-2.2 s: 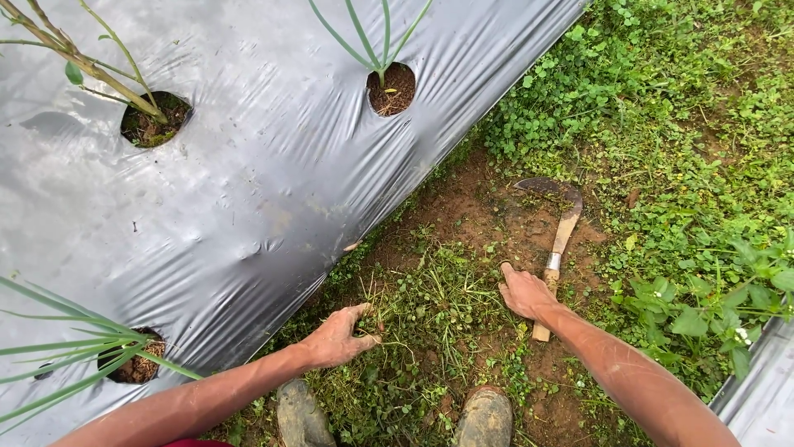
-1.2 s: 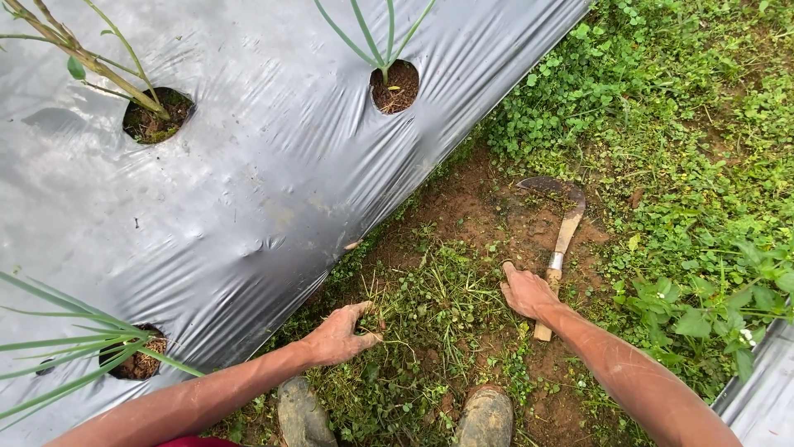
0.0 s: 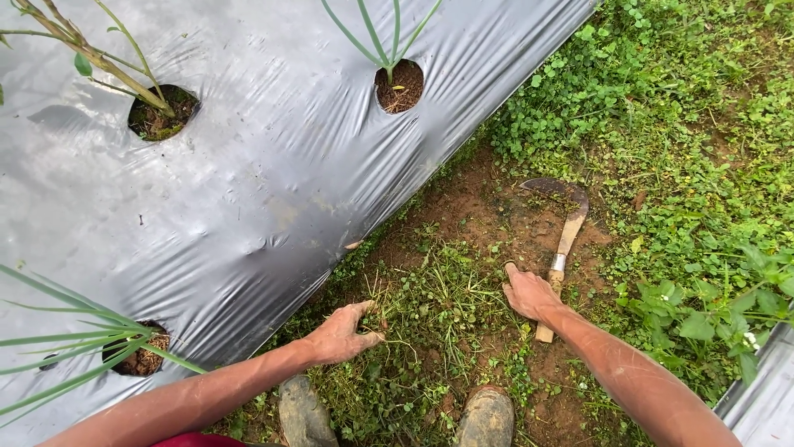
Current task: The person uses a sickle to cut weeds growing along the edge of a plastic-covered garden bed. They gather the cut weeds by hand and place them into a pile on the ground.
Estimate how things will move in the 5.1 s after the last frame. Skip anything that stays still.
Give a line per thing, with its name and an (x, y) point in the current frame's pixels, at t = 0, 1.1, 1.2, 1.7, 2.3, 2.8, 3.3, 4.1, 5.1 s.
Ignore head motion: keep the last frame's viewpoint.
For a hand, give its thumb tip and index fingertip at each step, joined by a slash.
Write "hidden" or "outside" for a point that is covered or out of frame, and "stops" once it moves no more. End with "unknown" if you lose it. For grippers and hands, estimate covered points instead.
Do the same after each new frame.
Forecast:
bunch of cut green weeds: (431, 317) (431, 317) (431, 317) (431, 317) (354, 331) (363, 324) (367, 332) (353, 343) (357, 312)
left hand: (383, 339)/(375, 302) (313, 393)/(320, 333) (311, 392)/(320, 332) (303, 377)/(313, 338) (375, 344)/(342, 323) (383, 348)/(355, 324) (383, 353)/(356, 332) (348, 353)/(318, 351) (349, 325)/(339, 354)
right hand: (505, 290)/(508, 286) (363, 338)/(356, 307) (379, 304)/(373, 277) (427, 210)/(452, 192) (341, 315)/(343, 294) (370, 252)/(373, 243) (385, 257)/(387, 250) (367, 363)/(381, 332) (388, 335)/(414, 321)

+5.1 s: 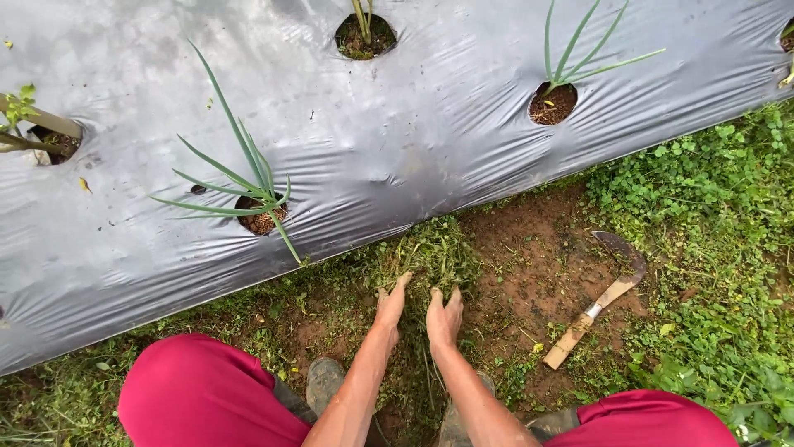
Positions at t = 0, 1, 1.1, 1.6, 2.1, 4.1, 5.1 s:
bunch of cut green weeds: (426, 261) (447, 249) (447, 246) (440, 252) (398, 277) (447, 263) (443, 249)
left hand: (417, 267)/(386, 286) (425, 278)/(394, 262) (410, 279)/(379, 266) (419, 258)/(372, 262) (392, 282)/(371, 299) (417, 289)/(394, 264) (416, 259)/(396, 285)
right hand: (436, 290)/(456, 291) (457, 269)/(484, 276) (460, 258)/(493, 262) (465, 254)/(474, 224) (403, 268)/(419, 260) unknown

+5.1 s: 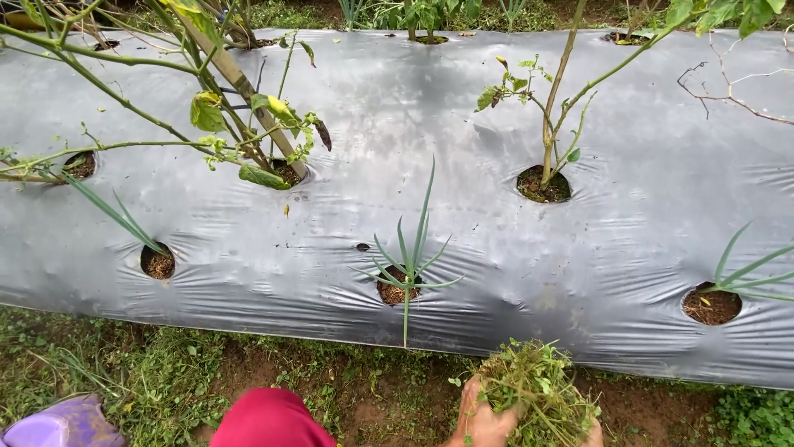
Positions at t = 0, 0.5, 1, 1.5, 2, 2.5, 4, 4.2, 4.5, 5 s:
bunch of cut green weeds: (536, 391) (552, 390) (533, 379) (514, 375) (522, 378) (539, 397) (558, 384) (517, 371) (520, 388) (527, 385)
left hand: (526, 396)/(491, 411) (548, 410)/(521, 369) (519, 382)/(489, 385) (500, 373)/(447, 349) (510, 394)/(487, 419) (542, 433)/(495, 389) (527, 406)/(503, 386) (508, 393)/(488, 353) (517, 408)/(490, 365) (478, 368)/(457, 339)

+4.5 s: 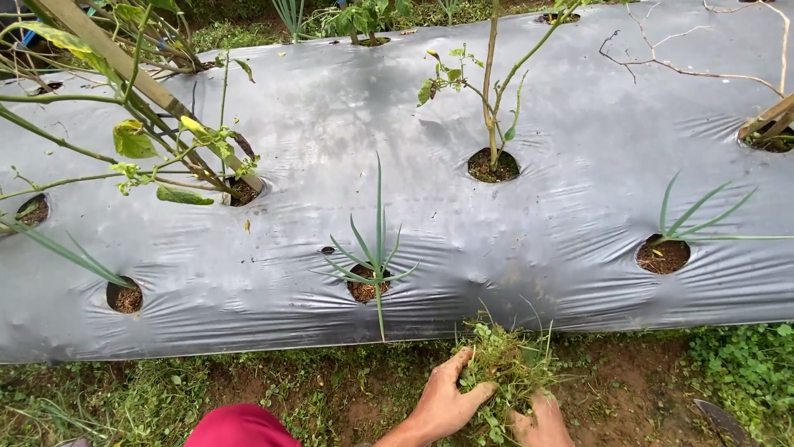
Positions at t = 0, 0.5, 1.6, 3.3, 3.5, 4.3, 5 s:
bunch of cut green weeds: (506, 370) (510, 365) (457, 399) (513, 398) (514, 387) (527, 374) (527, 383)
left hand: (493, 386)/(467, 349) (457, 355)/(435, 330) (406, 384)/(380, 356) (474, 439)/(479, 370) (484, 438)/(472, 362) (482, 399)/(465, 362) (481, 405)/(474, 373)
right hand: (515, 417)/(525, 396) (577, 381)/(610, 389) (510, 378)/(547, 368) unknown

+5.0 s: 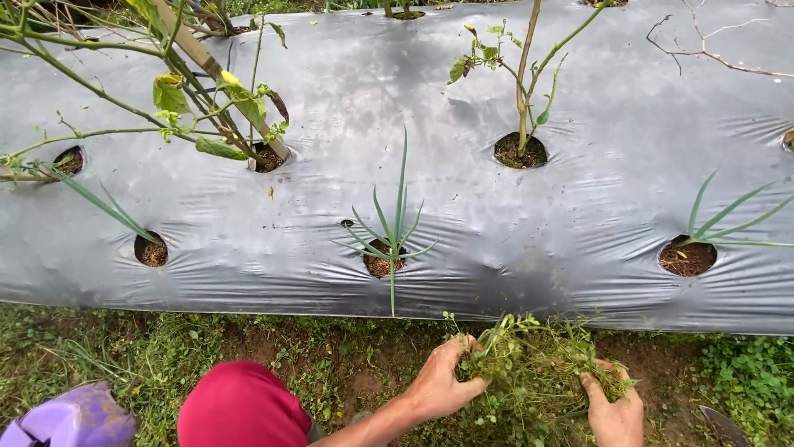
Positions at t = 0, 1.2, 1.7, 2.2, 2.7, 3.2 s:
bunch of cut green weeds: (531, 369) (503, 346) (501, 377) (501, 375) (498, 359) (496, 385)
left hand: (484, 384)/(480, 354) (454, 334)/(427, 309) (495, 406)/(486, 351) (512, 413)/(499, 369) (467, 346)/(432, 328) (460, 410)/(460, 345)
right hand: (582, 374)/(589, 368) (582, 379)/(630, 352) (523, 404)/(548, 362) (527, 402)/(542, 368) (591, 377)/(605, 360) (532, 408)/(566, 370)

